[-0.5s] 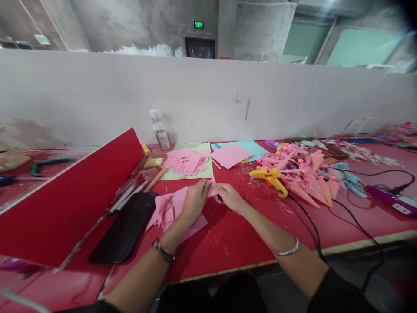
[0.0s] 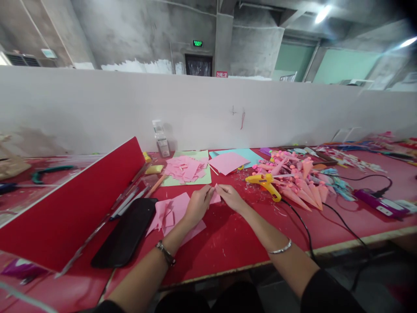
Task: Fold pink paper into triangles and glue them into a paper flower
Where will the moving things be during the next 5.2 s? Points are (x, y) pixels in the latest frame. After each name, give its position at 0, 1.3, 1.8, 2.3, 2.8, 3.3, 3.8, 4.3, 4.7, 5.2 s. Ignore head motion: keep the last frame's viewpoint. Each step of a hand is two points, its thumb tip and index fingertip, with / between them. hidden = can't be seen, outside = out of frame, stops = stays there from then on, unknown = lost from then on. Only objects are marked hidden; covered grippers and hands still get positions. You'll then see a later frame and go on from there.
small folded pink paper triangle: (215, 196) (210, 179) stops
pink paper sheet: (187, 222) (188, 221) (218, 237) (225, 219) (222, 217) (219, 214) stops
bunch of folded pink paper scraps: (160, 217) (166, 212) (169, 199) (168, 208) stops
left hand: (214, 189)/(212, 199) (170, 220)/(174, 201) (184, 212)/(192, 201) (214, 239)/(218, 213) (217, 232)/(221, 211) (219, 230)/(219, 208) (219, 231)/(218, 207) (219, 232)/(218, 206) (220, 233)/(218, 205) (220, 235)/(219, 207)
right hand: (216, 187)/(218, 197) (199, 255)/(190, 223) (236, 270)/(224, 249) (244, 234)/(235, 237) (230, 217)/(233, 222) (225, 210)/(229, 215) stops

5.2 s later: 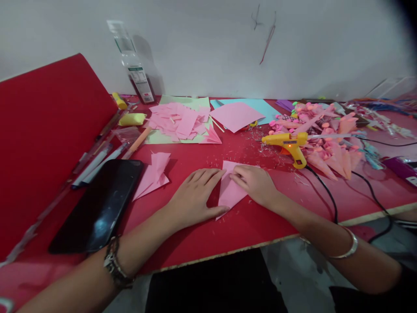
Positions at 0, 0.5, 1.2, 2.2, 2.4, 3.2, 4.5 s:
pink paper sheet: (231, 187) (231, 186) (230, 185) (237, 184) (237, 184) (237, 184) (233, 214)
left hand: (228, 210)/(226, 174) (223, 216)/(231, 185) (222, 220)/(233, 187) (221, 219)/(233, 186) (221, 218)/(233, 186) (211, 245)/(229, 221) (233, 259)/(239, 220)
right hand: (231, 176)/(237, 180) (232, 176)/(238, 181) (234, 177)/(234, 176) (267, 197)/(254, 191) (269, 197)/(255, 190) (272, 196)/(260, 181) (247, 260)/(236, 214)

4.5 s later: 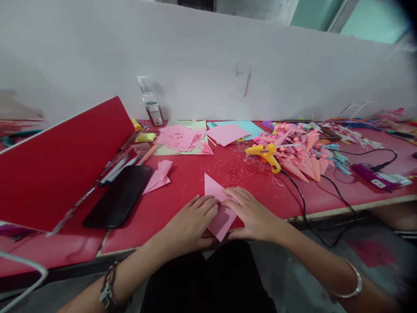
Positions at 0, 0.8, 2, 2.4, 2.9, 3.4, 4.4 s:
pink paper sheet: (219, 207) (216, 200) (217, 198) (215, 200) (215, 200) (217, 201) (214, 202)
left hand: (216, 240)/(222, 209) (206, 213)/(201, 214) (193, 219)/(214, 213) (180, 226)/(203, 217) (182, 227)/(202, 218) (172, 229)/(199, 218) (192, 203)/(205, 186)
right hand: (227, 240)/(221, 206) (221, 210)/(225, 210) (220, 202)/(227, 205) (221, 204)/(217, 190) (221, 231)/(211, 214) (245, 227)/(234, 211) (219, 209)/(211, 194)

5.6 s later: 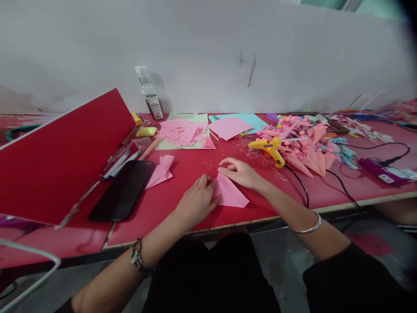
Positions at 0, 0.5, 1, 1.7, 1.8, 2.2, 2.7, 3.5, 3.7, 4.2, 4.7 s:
pink paper sheet: (227, 193) (227, 196) (227, 197) (225, 198) (225, 198) (225, 198) (223, 197) (213, 186) (213, 186) (215, 184) (222, 212)
pink paper strip: hidden hidden (233, 188) (235, 190) (237, 190) (248, 193) (258, 192) (202, 138) (187, 127) hidden hidden
left hand: (218, 197)/(217, 183) (218, 196)/(216, 184) (218, 197)/(216, 186) (219, 197)/(216, 190) (219, 196)/(217, 190) (219, 197)/(217, 187) (220, 197)/(217, 190) (195, 143)/(192, 155) (186, 135)/(183, 131) (194, 195)/(222, 180) (211, 227)/(222, 213)
right hand: (222, 170)/(220, 167) (227, 178)/(222, 174) (230, 179)/(227, 177) (238, 186)/(232, 178) (240, 186)/(233, 179) (252, 192)/(245, 193) (267, 190)/(259, 189) (224, 191)/(223, 167) (224, 194)/(222, 172) (234, 191)/(225, 189) (235, 208)/(225, 207)

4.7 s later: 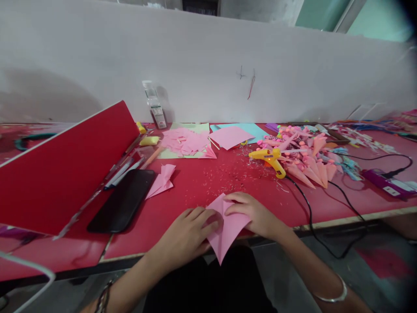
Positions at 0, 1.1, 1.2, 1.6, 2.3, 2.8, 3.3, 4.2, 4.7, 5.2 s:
pink paper sheet: (223, 224) (221, 209) (221, 209) (221, 210) (223, 209) (218, 206) stops
left hand: (211, 241)/(222, 226) (209, 213)/(200, 220) (209, 212)/(200, 219) (203, 215)/(211, 207) (204, 224)/(215, 218) (204, 213)/(197, 223) (204, 210)/(193, 220) (200, 224)/(218, 201) stops
right hand: (235, 220)/(225, 219) (235, 209)/(244, 218) (235, 209)/(244, 218) (235, 209)/(243, 218) (240, 217)/(231, 215) (232, 204)/(238, 212) (232, 201)/(239, 208) (232, 201)/(234, 199) (211, 240)/(206, 220) (247, 227)/(239, 209)

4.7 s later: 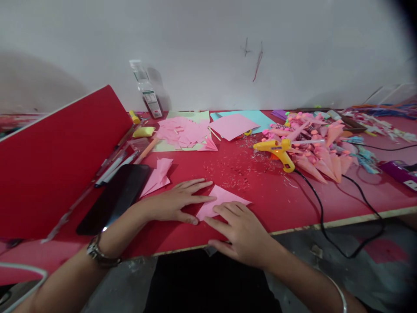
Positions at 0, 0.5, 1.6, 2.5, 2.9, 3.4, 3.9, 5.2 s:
pink paper sheet: (220, 200) (220, 203) (219, 202) (214, 215) (202, 164) (198, 137) (199, 147) (196, 146)
left hand: (198, 224)/(216, 199) (199, 225)/(216, 199) (202, 220)/(217, 210) (193, 222)/(206, 218) (184, 174)/(186, 175) (190, 149)/(188, 149) (198, 155)/(196, 151) (196, 155)/(196, 165)
right hand: (211, 243)/(205, 220) (251, 227)/(242, 208) (235, 220)/(223, 216) (232, 217)/(222, 215) (229, 170)/(230, 173) (211, 143)/(216, 136) (211, 153)/(217, 143) (209, 152)/(210, 147)

